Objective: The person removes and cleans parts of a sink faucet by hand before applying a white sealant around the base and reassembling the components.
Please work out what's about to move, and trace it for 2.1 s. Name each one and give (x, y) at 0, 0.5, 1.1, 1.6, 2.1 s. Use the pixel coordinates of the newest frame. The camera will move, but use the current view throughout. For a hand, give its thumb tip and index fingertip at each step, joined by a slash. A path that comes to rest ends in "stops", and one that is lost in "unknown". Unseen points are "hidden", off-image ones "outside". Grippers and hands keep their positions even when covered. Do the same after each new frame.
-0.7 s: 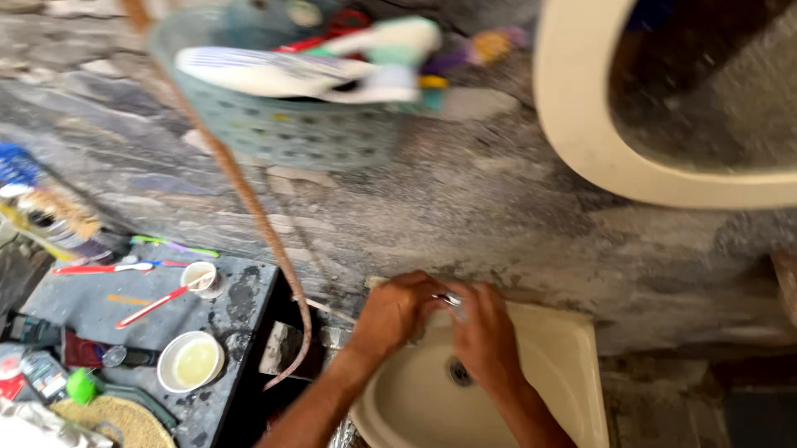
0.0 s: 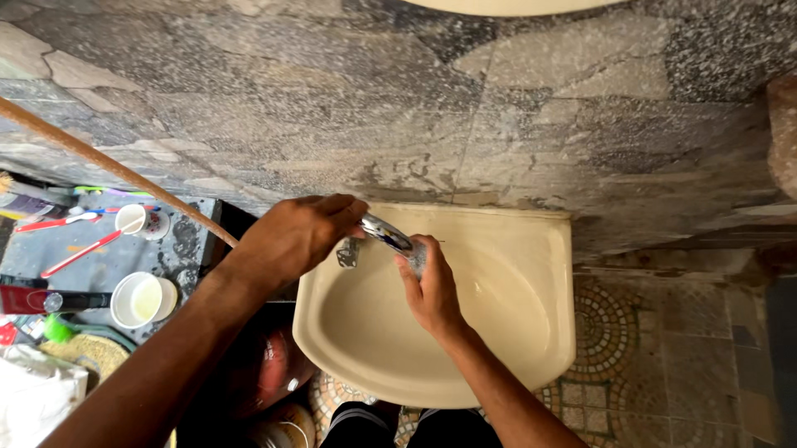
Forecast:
small gray scrubbing pad: (417, 258) (402, 250) (366, 230) (390, 237) (387, 240)
left hand: (342, 232)/(359, 205) (350, 239)/(355, 208) (350, 233)/(351, 200) (334, 230)/(335, 220) (333, 226)/(331, 224)
right hand: (394, 255)/(407, 238) (388, 279)/(390, 259) (365, 247)/(368, 207) (362, 268)/(377, 259) (371, 238)/(383, 229)

